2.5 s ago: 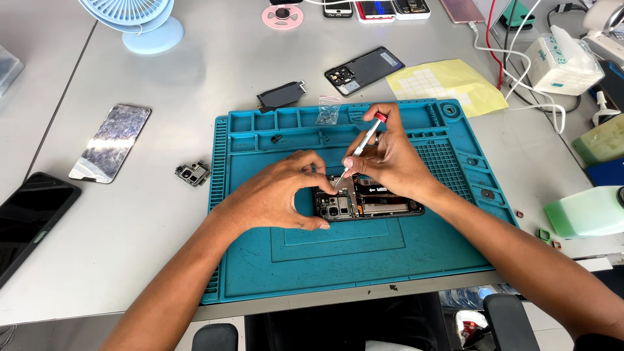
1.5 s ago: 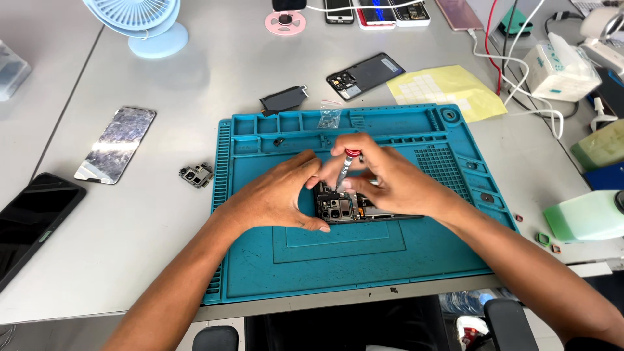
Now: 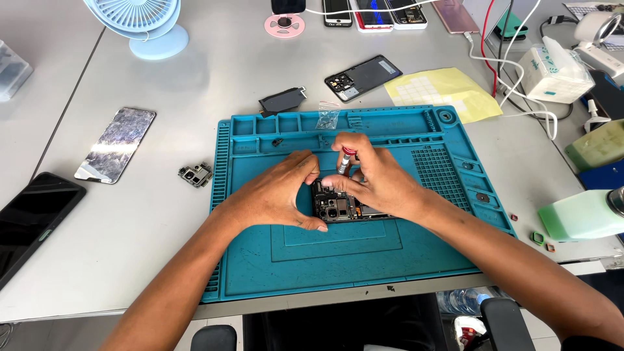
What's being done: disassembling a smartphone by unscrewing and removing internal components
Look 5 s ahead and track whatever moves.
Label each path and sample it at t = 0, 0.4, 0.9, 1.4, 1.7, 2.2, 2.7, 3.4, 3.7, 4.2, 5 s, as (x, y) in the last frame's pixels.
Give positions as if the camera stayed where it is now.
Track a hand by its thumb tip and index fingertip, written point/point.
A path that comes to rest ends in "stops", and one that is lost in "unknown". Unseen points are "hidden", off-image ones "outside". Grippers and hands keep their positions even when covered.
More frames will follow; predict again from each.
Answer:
silver precision screwdriver with red cap: (343, 168) (340, 172) (340, 168) (341, 170) (341, 170) (346, 159) (387, 112) (354, 121) (365, 115) (346, 147) (361, 140)
left hand: (327, 234)/(310, 185) (326, 234)/(311, 185) (325, 231)/(311, 185) (325, 233)/(310, 184) (325, 233)/(310, 184) (325, 233)/(311, 182) (324, 231)/(319, 186) (323, 229)/(316, 178) (323, 229)/(314, 178) (324, 233)/(311, 175) (316, 227)/(317, 198)
right hand: (333, 180)/(335, 146) (334, 181)/(326, 151) (338, 187)/(324, 145) (334, 182)/(333, 147) (336, 185)/(331, 152) (339, 176)/(336, 133) (364, 126)/(395, 86) (352, 127)/(362, 100) (353, 130)/(374, 88) (333, 167)/(344, 113) (346, 154)/(368, 109)

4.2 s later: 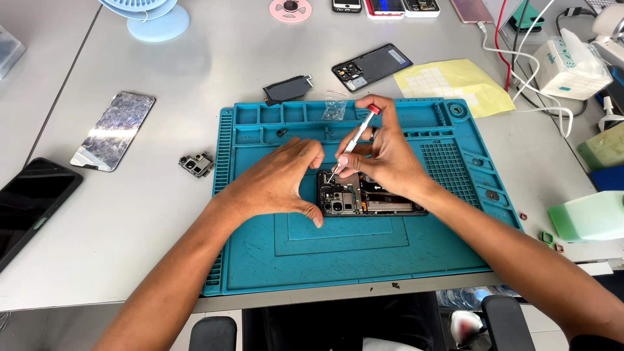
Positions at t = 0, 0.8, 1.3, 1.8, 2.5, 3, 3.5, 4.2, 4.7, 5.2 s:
silver precision screwdriver with red cap: (354, 141) (370, 134) (395, 106) (391, 111) (392, 129) (380, 121) (359, 151) (351, 166) (349, 168) (332, 192)
left hand: (328, 229)/(317, 169) (320, 223)/(322, 193) (325, 232)/(311, 207) (326, 226)/(307, 199) (332, 232)/(329, 177) (330, 231)/(326, 182) (334, 233)/(327, 174) (330, 232)/(328, 173) (331, 230)/(329, 172) (327, 230)/(323, 178)
right hand: (339, 161)/(354, 105) (354, 148)/(379, 102) (380, 115)/(396, 96) (379, 116)/(386, 105) (385, 142)/(382, 123) (372, 133)/(384, 105) (345, 160)/(362, 117) (339, 177)/(354, 138) (338, 180)/(350, 142) (337, 203)/(317, 170)

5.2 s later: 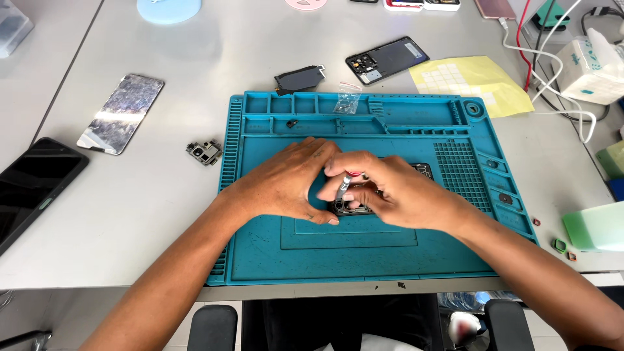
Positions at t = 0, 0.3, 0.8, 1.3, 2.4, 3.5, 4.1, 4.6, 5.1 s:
silver precision screwdriver with red cap: (344, 186) (347, 182) (349, 182) (347, 184) (382, 108) (368, 156) (367, 158) stops
left hand: (336, 225)/(334, 172) (337, 225)/(336, 169) (339, 229)/(334, 171) (339, 226)/(338, 168) (331, 224)/(336, 171) (327, 201)/(328, 201) (328, 202)/(336, 198) (328, 203)/(335, 201) (326, 200)/(326, 197)
right hand: (348, 198)/(330, 163) (337, 200)/(335, 157) (341, 200)/(342, 165) (341, 199)/(337, 166) (377, 112)/(395, 87) (360, 162)/(376, 130) (359, 164)/(374, 133) (361, 161)/(377, 131) (356, 169)/(374, 136)

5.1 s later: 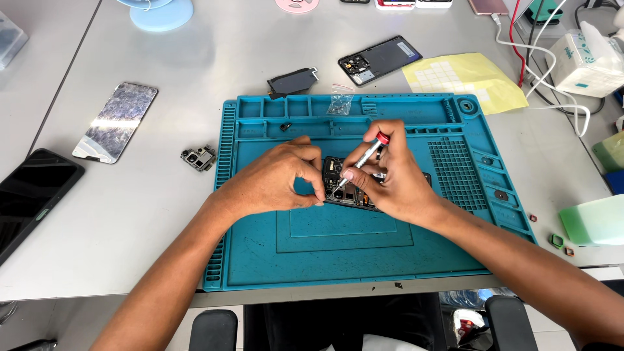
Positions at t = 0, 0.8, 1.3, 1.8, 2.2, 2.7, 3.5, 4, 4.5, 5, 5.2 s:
opened black smartphone with exposed internals: (375, 188) (372, 187) (372, 188) (373, 185) (374, 190) (374, 189) (368, 190) (357, 180) (352, 177) stops
silver precision screwdriver with red cap: (360, 163) (339, 181) (339, 175) (337, 179) (334, 182) (338, 183) (376, 106) (377, 118) (363, 150) stops
left hand: (320, 202)/(320, 200) (319, 202)/(318, 200) (317, 204)/(317, 165) (325, 207)/(336, 155) (329, 208)/(329, 174) (328, 207)/(335, 165) (320, 225)/(333, 162) (307, 213)/(320, 150) (305, 207)/(315, 146) stops
right hand: (349, 171)/(365, 137) (339, 191)/(330, 162) (334, 194)/(331, 158) (334, 194)/(329, 157) (330, 197)/(312, 157) (334, 198)/(323, 162) (372, 113)/(387, 85) (368, 124)/(388, 88) (356, 158)/(367, 125) stops

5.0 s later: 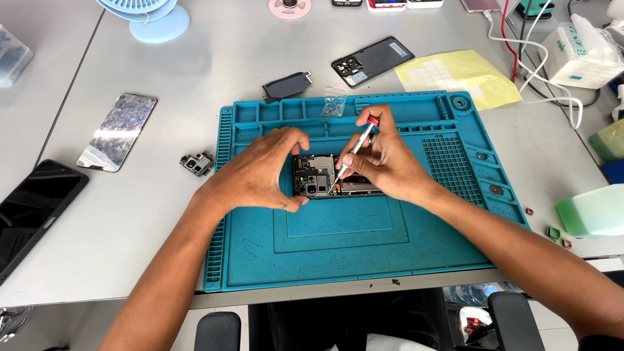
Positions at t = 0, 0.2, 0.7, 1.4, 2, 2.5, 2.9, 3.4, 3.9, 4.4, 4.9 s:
silver precision screwdriver with red cap: (355, 150) (356, 150) (355, 151) (336, 167) (335, 168) (333, 177) (362, 135) (360, 104) (359, 115) (348, 132) (347, 132)
left hand: (302, 204)/(308, 146) (302, 204)/(308, 145) (302, 204)/(309, 145) (302, 204)/(308, 147) (304, 208)/(309, 148) (303, 208)/(314, 144) (301, 208)/(316, 142) (305, 214)/(315, 144) (303, 207)/(311, 141) (317, 209)/(315, 139) (318, 212)/(315, 141)
right hand: (347, 158)/(356, 127) (348, 158)/(357, 127) (346, 162)/(355, 128) (332, 189)/(323, 148) (330, 183)/(322, 145) (332, 188)/(315, 155) (342, 155)/(362, 100) (363, 109)/(377, 91) (351, 128)/(373, 98) (341, 143)/(362, 109) (341, 144)/(361, 113)

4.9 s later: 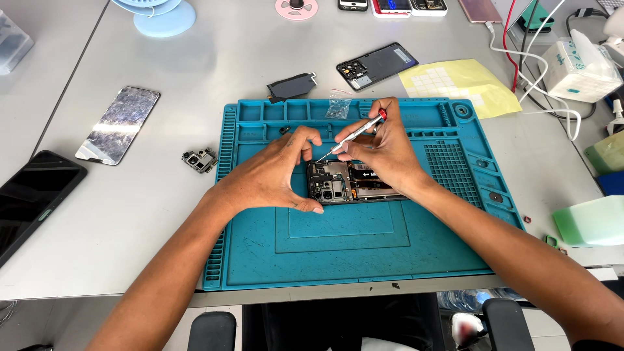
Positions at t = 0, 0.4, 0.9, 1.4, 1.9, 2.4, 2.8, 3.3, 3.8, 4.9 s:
opened black smartphone with exposed internals: (360, 181) (360, 181) (361, 182) (360, 181) (361, 182) (359, 181) (358, 169) (444, 63) (454, 60) (374, 134)
silver precision screwdriver with red cap: (352, 136) (338, 140) (318, 138) (323, 130) (325, 131) (376, 97) (403, 120) stops
left hand: (321, 214)/(320, 143) (324, 215)/(318, 146) (323, 216)/(307, 149) (323, 217)/(304, 149) (326, 216)/(307, 149) (314, 212)/(315, 158) (305, 186)/(323, 126) (300, 154)/(302, 97) (285, 138)/(285, 98) (281, 145)/(292, 103)
right hand: (345, 147)/(367, 117) (332, 154)/(336, 121) (314, 148)/(299, 119) (316, 145)/(307, 110) (319, 144)/(316, 112) (385, 113)/(372, 92) (378, 181)/(370, 136) (411, 84)/(426, 71) (424, 89)/(439, 64) (372, 133)/(365, 132)

